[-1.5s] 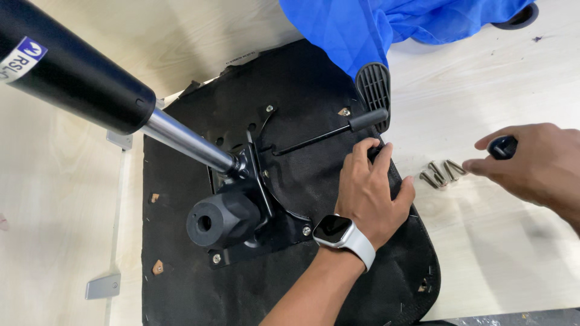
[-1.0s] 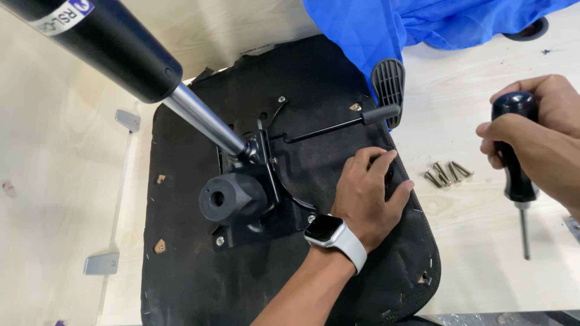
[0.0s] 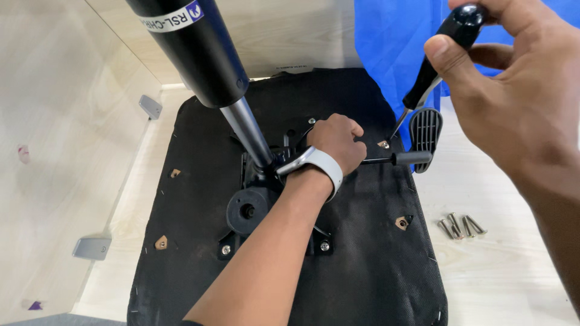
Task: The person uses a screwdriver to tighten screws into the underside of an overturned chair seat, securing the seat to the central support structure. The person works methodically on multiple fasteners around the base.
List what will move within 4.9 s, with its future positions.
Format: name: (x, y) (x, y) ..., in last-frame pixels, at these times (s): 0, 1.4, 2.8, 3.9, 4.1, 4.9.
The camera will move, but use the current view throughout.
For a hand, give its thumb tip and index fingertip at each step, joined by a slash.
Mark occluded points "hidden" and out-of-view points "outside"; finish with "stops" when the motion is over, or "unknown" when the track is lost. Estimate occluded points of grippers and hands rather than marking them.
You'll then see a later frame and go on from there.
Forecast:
black-handled screwdriver: (430, 74) (392, 75) (392, 78) (391, 74) (392, 73) (394, 79)
small silver screw: (385, 143) (374, 140) (372, 139) (374, 138) stops
left hand: (358, 146)/(359, 132) (369, 146)/(377, 136) (368, 151)/(375, 131) (373, 152)/(374, 130) (369, 148)/(376, 131) (365, 141)/(377, 127)
right hand: (439, 43)/(452, 16) (396, 50)/(396, 13) (376, 74)/(389, 32) (386, 69)/(389, 21) (393, 64)/(398, 8) (404, 58)/(399, 19)

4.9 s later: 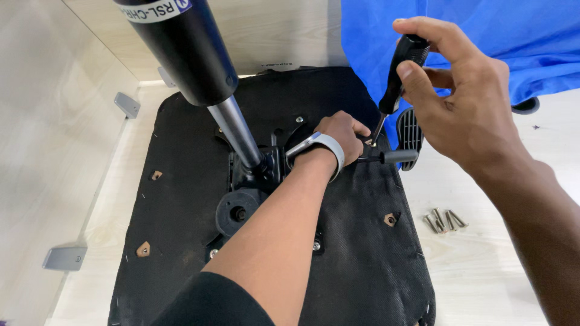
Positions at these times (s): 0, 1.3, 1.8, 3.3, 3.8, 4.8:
black-handled screwdriver: (395, 85) (393, 86) (388, 88) (389, 84) (382, 82) (377, 84)
small silver screw: (372, 143) (357, 145) (351, 148) (361, 147) (358, 145) (356, 146)
right hand: (406, 65)/(405, 26) (401, 61)/(407, 37) (407, 64)/(403, 37) (412, 46)/(399, 30) (406, 54)/(393, 31) (400, 52)/(387, 33)

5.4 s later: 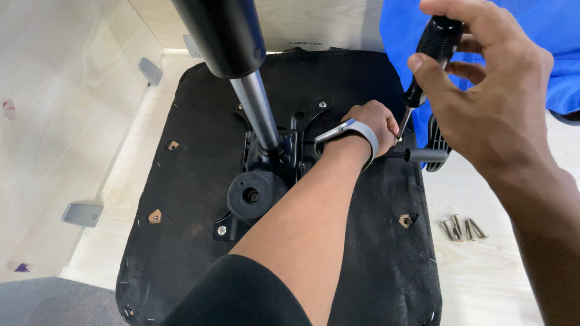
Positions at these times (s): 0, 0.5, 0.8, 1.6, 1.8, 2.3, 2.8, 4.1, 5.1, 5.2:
black-handled screwdriver: (423, 74) (430, 72) (431, 77) (434, 77) (443, 78) (447, 77) (431, 75) (433, 80) (436, 78) (435, 75)
right hand: (422, 62)/(431, 23) (441, 60)/(458, 24) (435, 56)/(457, 27) (454, 42)/(462, 24) (481, 41)/(477, 26) (453, 62)/(477, 52) (436, 51)/(448, 20) (437, 57)/(449, 35) (442, 56)/(449, 23) (444, 54)/(449, 16)

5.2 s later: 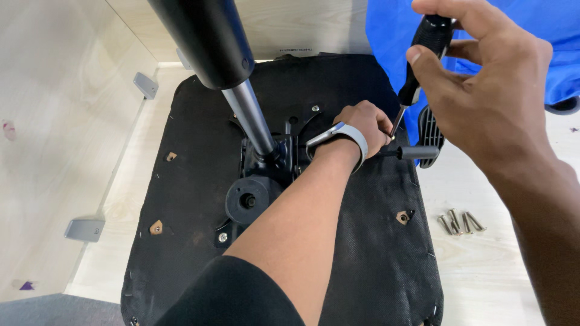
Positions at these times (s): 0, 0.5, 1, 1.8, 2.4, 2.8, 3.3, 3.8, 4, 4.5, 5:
right hand: (423, 52)/(424, 15) (418, 48)/(425, 29) (431, 53)/(431, 23) (427, 45)/(413, 14) (427, 46)/(425, 20) (424, 58)/(440, 27) (417, 57)/(423, 18) (434, 48)/(437, 22) (418, 55)/(421, 22) (419, 55)/(427, 36) (434, 54)/(439, 20)

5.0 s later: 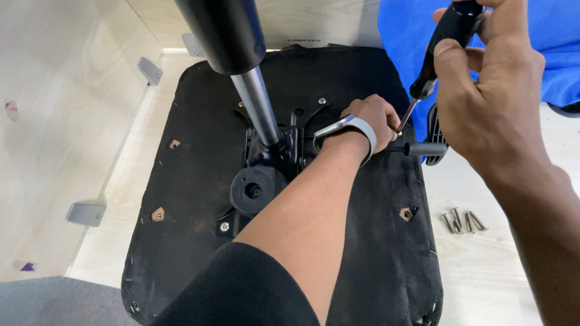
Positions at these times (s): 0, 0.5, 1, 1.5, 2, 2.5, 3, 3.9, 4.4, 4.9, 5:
left hand: (396, 136)/(398, 132) (396, 137)/(391, 134) (396, 133)/(399, 128) (397, 134)/(398, 130) (396, 134)/(397, 129) (399, 137)/(394, 134) (407, 127)/(410, 124) (414, 125)/(407, 122) (417, 116)/(412, 118) (413, 114)/(408, 115) (413, 114)/(407, 115)
right hand: (454, 48)/(463, 12) (441, 46)/(460, 7) (433, 50)/(450, 22) (443, 45)/(460, 16) (443, 44)/(470, 7) (436, 49)/(451, 11) (461, 48)/(461, 7) (443, 39)/(452, 8) (457, 33)/(465, 2) (434, 42)/(455, 6) (437, 37)/(457, 5)

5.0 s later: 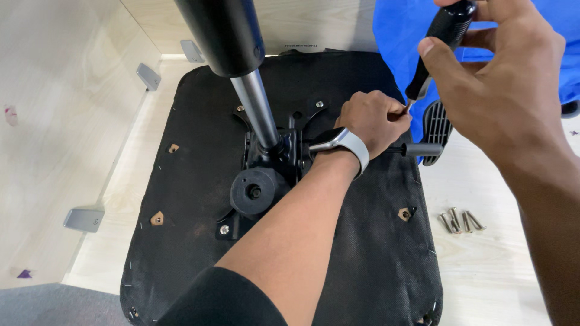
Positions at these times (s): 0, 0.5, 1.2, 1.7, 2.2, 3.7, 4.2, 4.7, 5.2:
black-handled screwdriver: (426, 65) (430, 64) (432, 62) stops
right hand: (430, 41)/(449, 10) (448, 44)/(457, 3) (447, 48)/(453, 4) (430, 46)/(459, 16) (446, 45)/outside (446, 45)/outside (427, 53)/outside (432, 62)/(467, 10) (448, 57)/outside

